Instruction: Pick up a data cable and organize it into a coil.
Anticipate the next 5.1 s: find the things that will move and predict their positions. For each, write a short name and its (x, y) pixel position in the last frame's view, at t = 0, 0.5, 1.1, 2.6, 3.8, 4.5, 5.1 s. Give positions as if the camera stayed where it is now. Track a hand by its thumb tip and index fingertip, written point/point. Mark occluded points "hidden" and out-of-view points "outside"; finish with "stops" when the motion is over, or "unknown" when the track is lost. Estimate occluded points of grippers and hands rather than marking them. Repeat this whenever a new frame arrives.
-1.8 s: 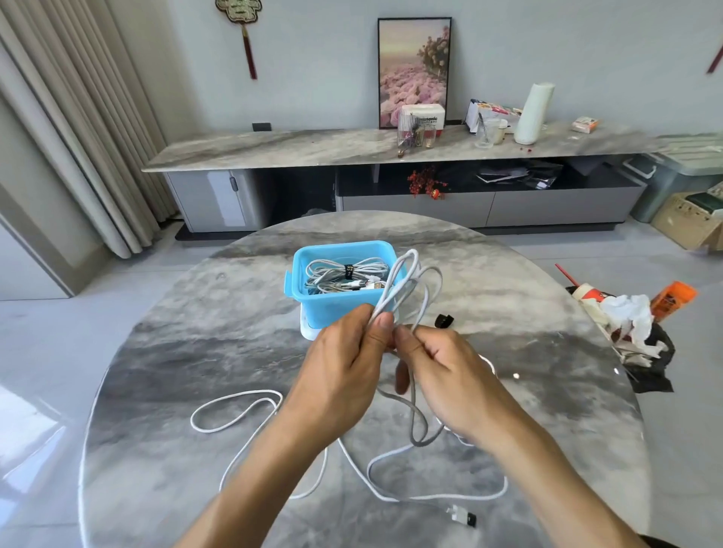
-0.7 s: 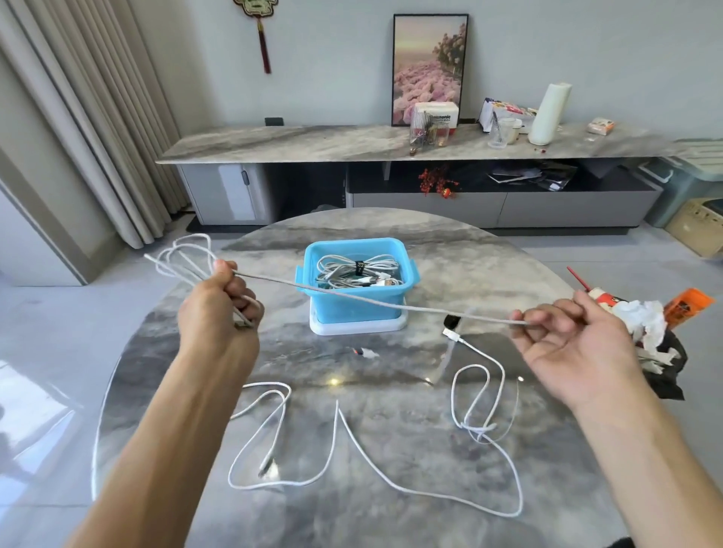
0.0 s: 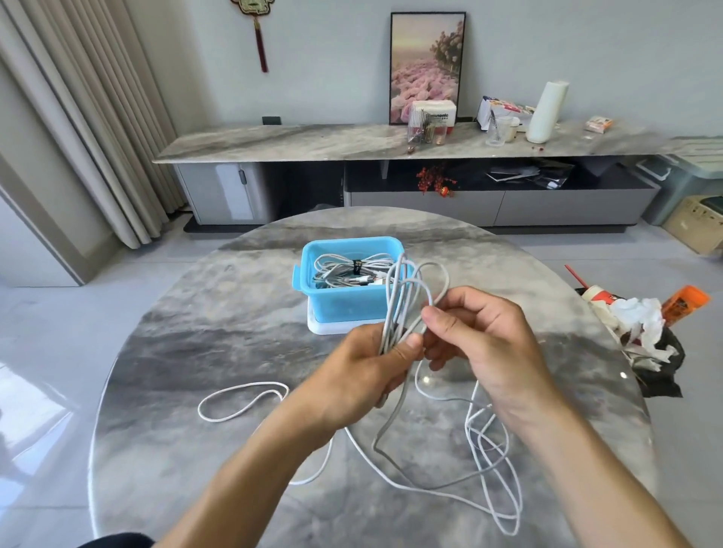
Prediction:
white data cable: (398, 322) (428, 337) (453, 372) (446, 329) (429, 323) (453, 361) (450, 370)
left hand: (420, 333)/(418, 370) (462, 356)/(435, 402) (474, 369)/(465, 407) (434, 341)/(419, 374) (428, 332)/(427, 374) (450, 374)/(446, 394) (480, 384)/(455, 412)
right hand: (420, 313)/(424, 322) (457, 292)/(461, 329) (497, 264)/(477, 309) (532, 261)/(521, 273) (440, 292)/(425, 282) (464, 277)/(459, 338) (464, 275)/(450, 324)

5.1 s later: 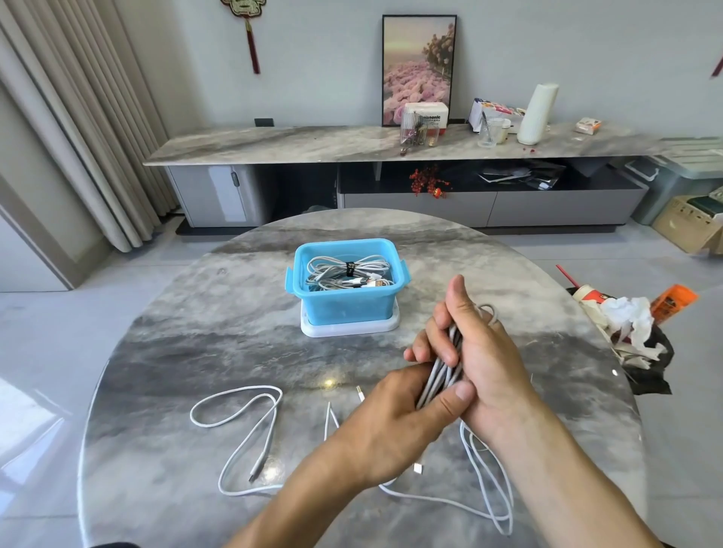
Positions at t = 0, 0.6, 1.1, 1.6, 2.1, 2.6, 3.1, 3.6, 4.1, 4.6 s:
white data cable: (441, 373) (435, 378) (428, 368) (438, 369) (451, 377) (406, 319) (318, 250) (424, 330) (416, 336) (402, 335)
left hand: (470, 386)/(447, 415) (471, 404)/(457, 425) (452, 378)/(435, 421) (467, 395)/(433, 424) (464, 370)/(460, 420) (405, 314)/(407, 359) (326, 271)/(339, 314) (426, 343)/(413, 377) (420, 338)/(426, 381) (426, 342)/(419, 374)
right hand: (453, 278)/(440, 327) (435, 291)/(398, 283) (429, 326)/(413, 300) (471, 321)/(460, 336) (494, 268)/(483, 313) (434, 287)/(382, 303) (465, 315)/(483, 330) (475, 295)/(464, 305) (459, 308)/(446, 303) (423, 321)/(425, 303)

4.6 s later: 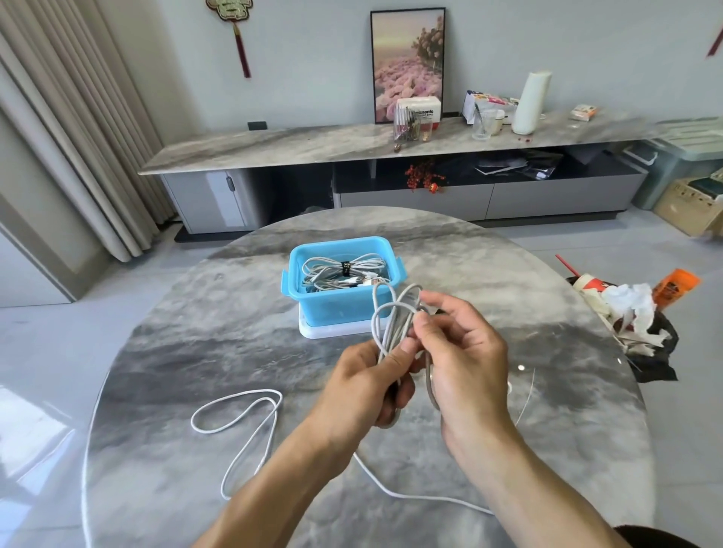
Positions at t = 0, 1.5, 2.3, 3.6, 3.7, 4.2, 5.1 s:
white data cable: (395, 333) (396, 338) (329, 297) (419, 372) (425, 380) (455, 385) (362, 316)
left hand: (419, 339)/(414, 372) (392, 383)/(396, 384) (352, 304)/(350, 315) (436, 402)/(406, 417) (445, 394)/(421, 415) (464, 375)/(467, 402) (351, 310)/(369, 336)
right hand: (417, 318)/(417, 300) (438, 307)/(449, 322) (371, 400)/(354, 381) (388, 332)/(407, 360) (391, 327)/(419, 354) (451, 292)/(468, 341) (443, 358)/(462, 381)

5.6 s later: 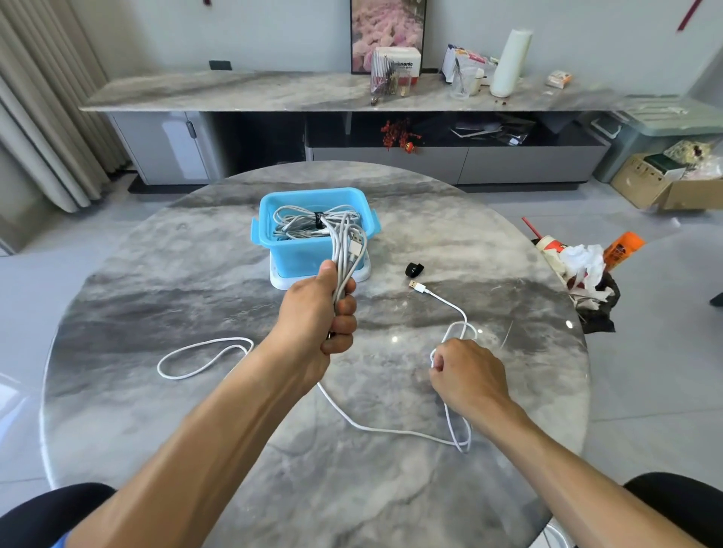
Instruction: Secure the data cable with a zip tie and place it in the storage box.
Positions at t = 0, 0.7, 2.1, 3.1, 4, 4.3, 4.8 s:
white data cable: (342, 271) (354, 273) (415, 280) (471, 335) (462, 336) (460, 333) (458, 329)
white zip tie: (506, 336) (505, 345) hidden (446, 301) (420, 306) (416, 305) (413, 306)
left hand: (328, 260)/(349, 286) (341, 267)/(361, 297) (393, 275)/(396, 330) (431, 318)/(407, 350) (415, 310)/(411, 344) (412, 306)/(412, 340) (411, 300)/(417, 333)
right hand: (442, 368)/(440, 376) (440, 360)/(454, 372) (405, 301)/(396, 287) (441, 272)/(423, 265) (446, 299)/(428, 298) (449, 298)/(431, 299) (433, 306)/(431, 301)

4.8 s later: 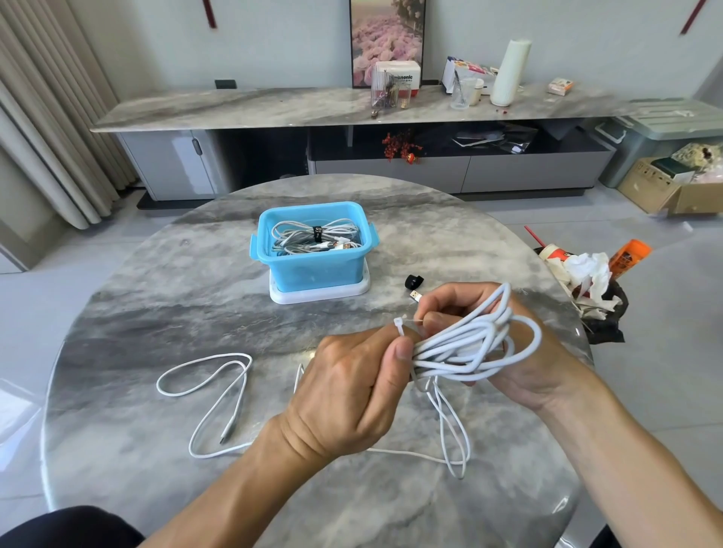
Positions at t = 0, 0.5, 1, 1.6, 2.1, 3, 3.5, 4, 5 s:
white data cable: (446, 350) (462, 373) (443, 376) (427, 366) (425, 366) (385, 334) (393, 326) (377, 339) (330, 258)
white zip tie: (403, 325) (420, 340) (416, 341) (408, 344) (417, 347) (394, 343) (392, 344) (398, 335) (350, 272)
left hand: (397, 322)/(407, 354) (424, 340)/(403, 382) (422, 354)/(400, 374) (417, 352)/(395, 377) (441, 373)/(417, 356) (402, 355)/(403, 347) (382, 340)/(374, 337) (403, 350)/(408, 349) (334, 279)/(342, 263)
right hand: (421, 326)/(420, 321) (436, 331)/(421, 332) (423, 362)/(410, 336) (406, 320)/(402, 327) (419, 300)/(415, 307) (401, 331)/(404, 350) (396, 340)/(407, 359) (399, 340)/(401, 354) (372, 290)/(370, 293)

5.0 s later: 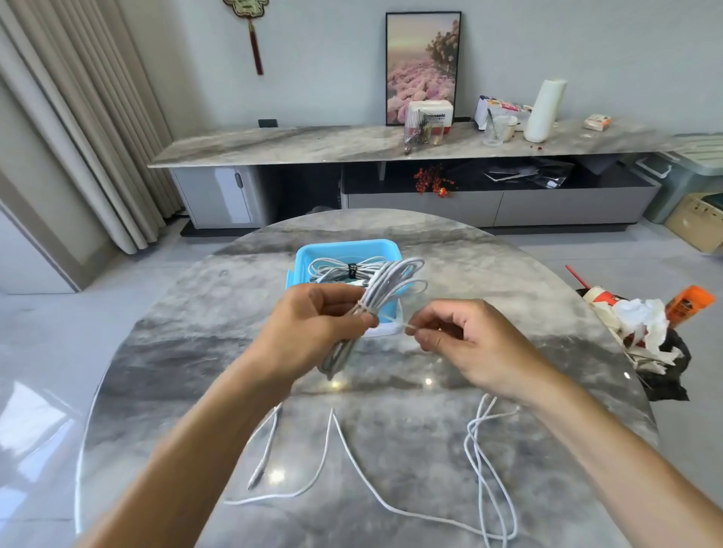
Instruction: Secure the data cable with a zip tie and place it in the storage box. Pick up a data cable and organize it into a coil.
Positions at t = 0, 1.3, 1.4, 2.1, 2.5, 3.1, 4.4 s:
white data cable: (371, 305) (347, 276) stops
white data cable: (382, 502) (382, 502) (382, 502) (349, 459) (379, 474) (386, 456) (404, 398)
left hand: (374, 326)/(383, 310) (275, 312)/(283, 306) (244, 357)/(251, 346) (284, 380)/(277, 379) (383, 404)/(386, 380) (397, 337)/(410, 358) (410, 350)/(413, 401)
right hand: (412, 338)/(410, 340) (383, 346)/(382, 335) (369, 371)/(368, 369) (344, 376)/(337, 368) (394, 343)/(385, 323) (410, 331)/(395, 331) (434, 337)/(422, 331)

